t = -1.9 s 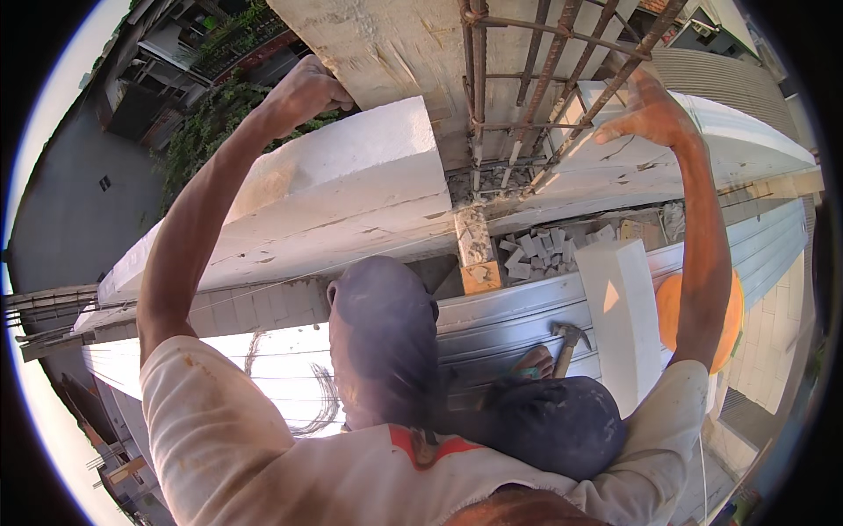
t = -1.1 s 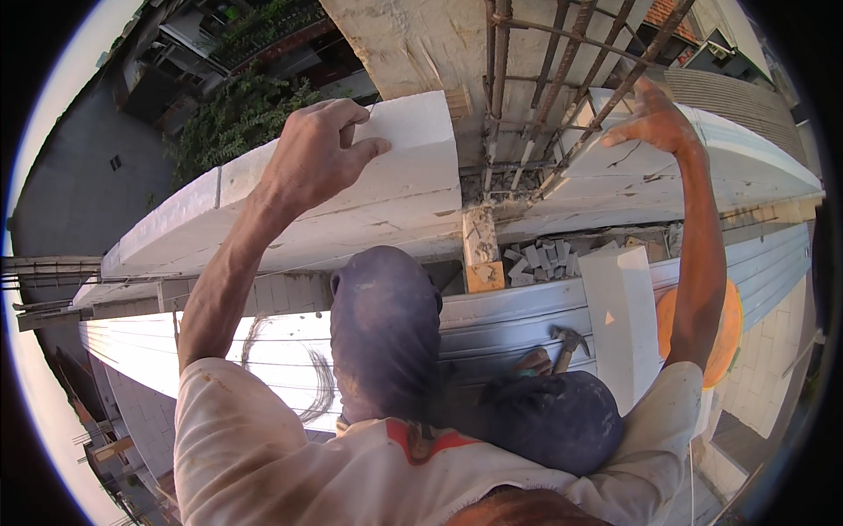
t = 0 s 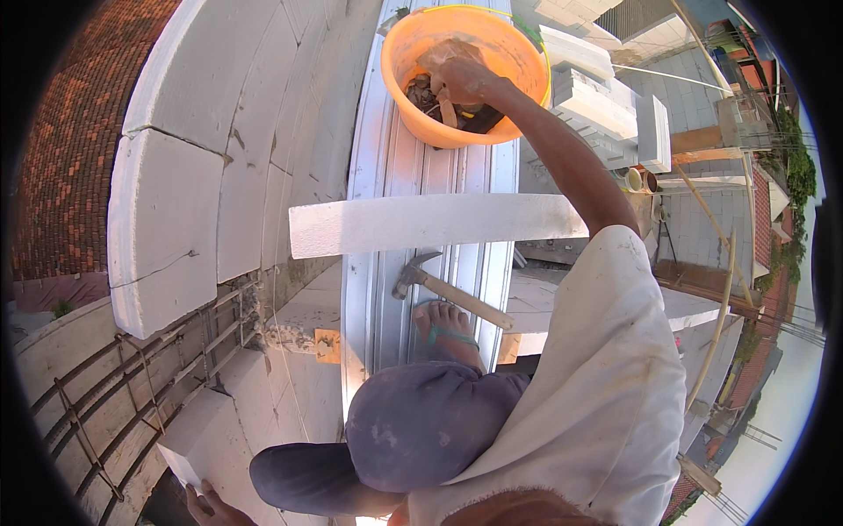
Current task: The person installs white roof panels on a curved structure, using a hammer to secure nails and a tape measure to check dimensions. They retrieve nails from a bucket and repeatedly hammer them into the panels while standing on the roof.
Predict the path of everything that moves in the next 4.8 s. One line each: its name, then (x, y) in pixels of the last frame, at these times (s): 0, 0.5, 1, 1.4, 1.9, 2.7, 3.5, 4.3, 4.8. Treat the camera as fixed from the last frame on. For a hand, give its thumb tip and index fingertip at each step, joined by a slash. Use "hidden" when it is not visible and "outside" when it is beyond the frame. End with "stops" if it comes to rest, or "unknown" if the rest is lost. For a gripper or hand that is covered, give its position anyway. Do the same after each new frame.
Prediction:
small steel nail: hidden hidden hidden hidden hidden (245, 478) (261, 477) (262, 470) (258, 462)
left hand: (199, 481)/(189, 487) (200, 485)/(193, 490) (200, 485)/(189, 487) (198, 486)/(187, 489) (206, 478)/(194, 483) (248, 480)/(245, 469) (263, 480)/(267, 472) (255, 464)/(258, 459) (263, 469)/(258, 466)
right hand: (446, 90)/(435, 92) (427, 98)/(419, 101) (414, 100)/(411, 95) (401, 102)/(409, 96) (434, 44)/(423, 53) (245, 479)/(238, 481) (252, 474)/(248, 483) (257, 473)/(253, 477) (253, 456)/(247, 455)

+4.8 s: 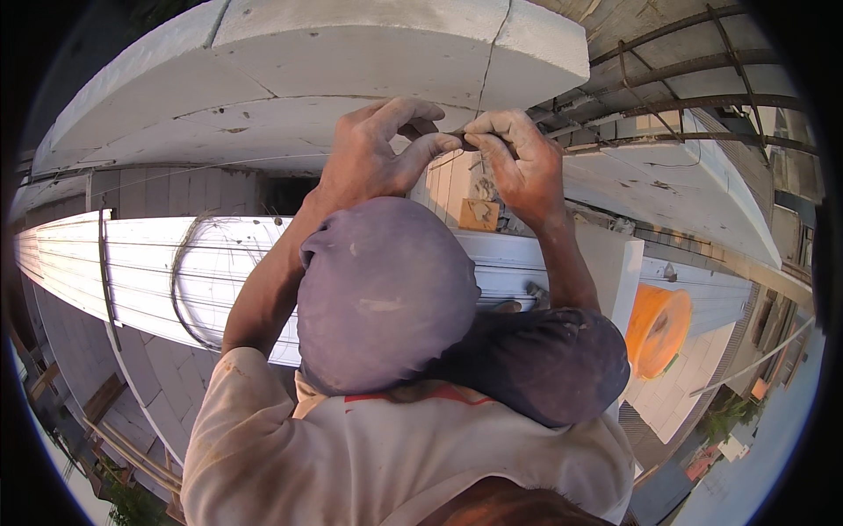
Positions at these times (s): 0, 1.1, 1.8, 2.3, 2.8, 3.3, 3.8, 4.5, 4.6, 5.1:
small steel nail: (461, 137) (473, 132) (478, 124) (472, 152) (510, 161) (512, 164) (459, 112) (458, 95) stops
thin dark tie wire: (489, 63) (492, 68) (491, 54) (509, 58) (562, 68) (562, 67) (489, 51) (485, 53) (488, 53) (493, 36)
left hand: (445, 139)/(443, 130) (439, 127)/(456, 124) (452, 133)/(457, 129) outside outside outside outside outside (533, 28)/outside (498, 48)/outside
right hand: (477, 136)/(479, 126) (476, 160)/(482, 152) (471, 128)/(474, 120) (476, 143)/(471, 142) (510, 140)/(485, 143) (516, 142)/(495, 148) (449, 116)/(471, 110) (451, 107)/(471, 108) stops

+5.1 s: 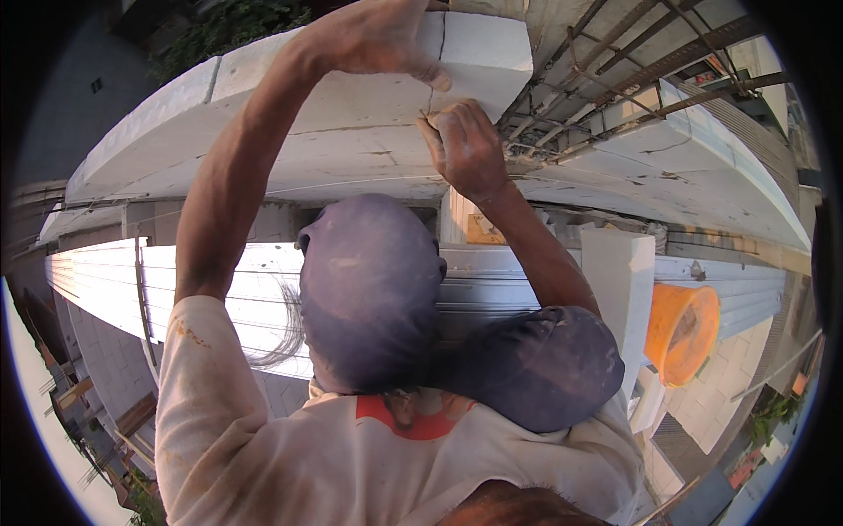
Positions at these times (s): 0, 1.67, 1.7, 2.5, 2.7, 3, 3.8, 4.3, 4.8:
claw hammer with wooden handle: hidden (546, 334) (544, 333) (505, 230) (481, 216) (472, 215) (467, 212) (471, 209) (459, 200)
thin dark tie wire: (440, 55) (433, 88) stops
left hand: (446, 66)/outside (407, 65)/outside (405, 65)/outside (435, 76)/outside (440, 80)/outside (438, 78)/outside stops
right hand: (426, 125)/(440, 124) (535, 337)/(555, 334) (536, 339)/(556, 337) (483, 222)/(493, 214) (454, 210)/(466, 197) (448, 208)/(465, 196) (441, 203)/(457, 189) (444, 199)/(458, 186) (446, 196)/(452, 178)

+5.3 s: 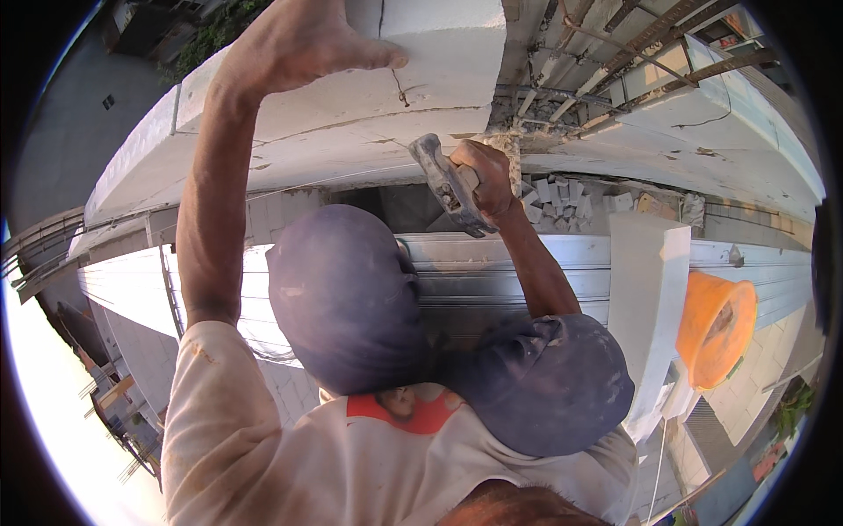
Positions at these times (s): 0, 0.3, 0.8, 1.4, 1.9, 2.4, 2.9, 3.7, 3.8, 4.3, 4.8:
claw hammer with wooden handle: (460, 183) (451, 152) (518, 238) (511, 274) (516, 285) (522, 286) (507, 277) stops
left hand: (397, 55)/outside (396, 55)/outside (402, 63)/outside (417, 55)/outside outside outside outside outside outside (226, 3)/outside (174, 45)/(173, 37)
right hand: (443, 173)/(449, 157) (445, 169)/(450, 147) (512, 242)/(520, 234) (517, 286)/(530, 274) (516, 287)/(528, 279) (534, 312)/(543, 308) (722, 330)/(722, 329) (686, 288)/(687, 280) (685, 287)/(687, 279) (686, 280)/(689, 272) (680, 278)/(683, 272)

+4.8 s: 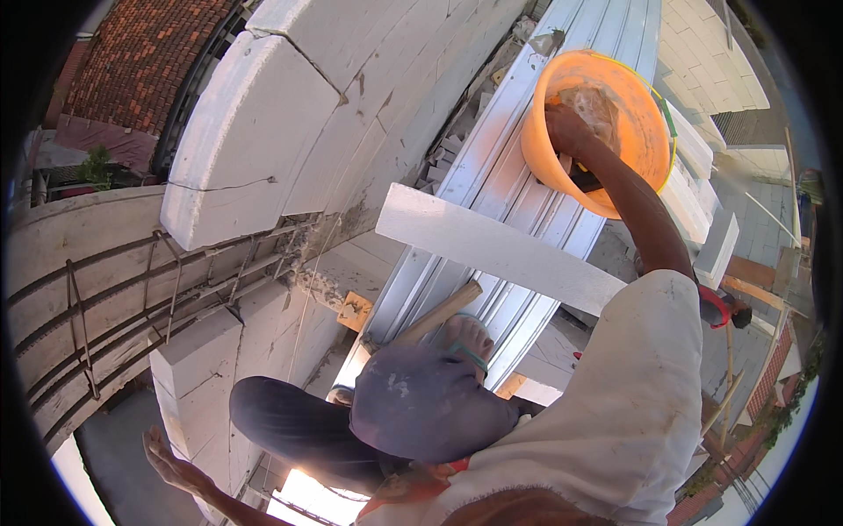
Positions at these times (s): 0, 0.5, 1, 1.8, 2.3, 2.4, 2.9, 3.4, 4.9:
claw hammer with wooden handle: (424, 322) (424, 322) (424, 322) (424, 322) (338, 365) (315, 375) (181, 428) (185, 423) (231, 413)
small steel nail: hidden hidden hidden (157, 476) (156, 450) (158, 452) (159, 448) (163, 450) (178, 472)
left hand: (151, 444)/(145, 433) (179, 472)/(174, 461) (268, 409)/(246, 391) (162, 457)/(155, 446) (162, 429)/(159, 420) (164, 431)/(161, 423) (164, 424)/(162, 416) (167, 425)/(164, 419) (55, 395)/(57, 363)
right hand: (539, 136)/(536, 127) (551, 121)/(551, 113) (407, 294)/(396, 263) (440, 318)/(432, 295) (459, 308)/(454, 287) (431, 314)/(436, 292) (205, 464)/(221, 442) (195, 454)/(215, 443) (221, 425)/(242, 423)

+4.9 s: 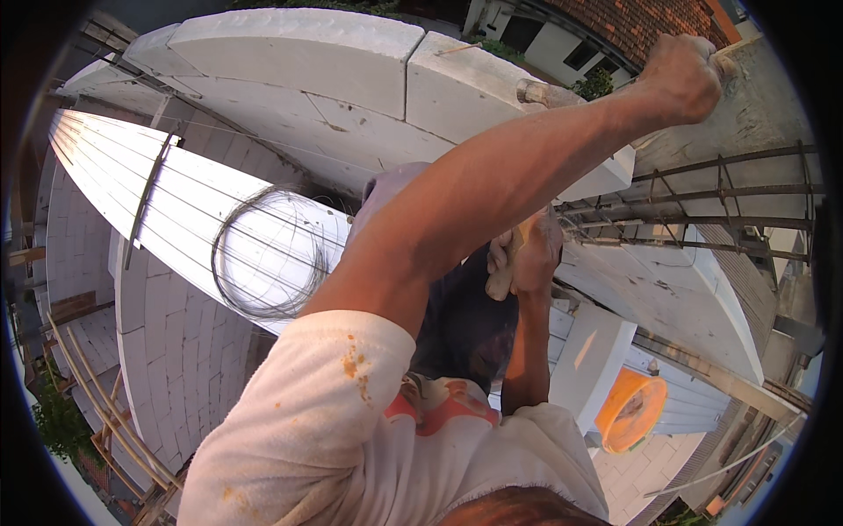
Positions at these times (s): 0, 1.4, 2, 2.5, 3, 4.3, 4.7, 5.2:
claw hammer with wooden handle: (529, 197) (552, 104) (508, 109) (522, 107) (530, 108) (505, 122) (554, 271) (556, 331)
right hand: (548, 200)/(513, 208) (514, 170)/(501, 158) (500, 168)/(504, 152) (497, 164)/(503, 151) (499, 160)/(505, 151) (503, 180)/(502, 183) (530, 294)/(538, 294) (545, 342)/(540, 348)

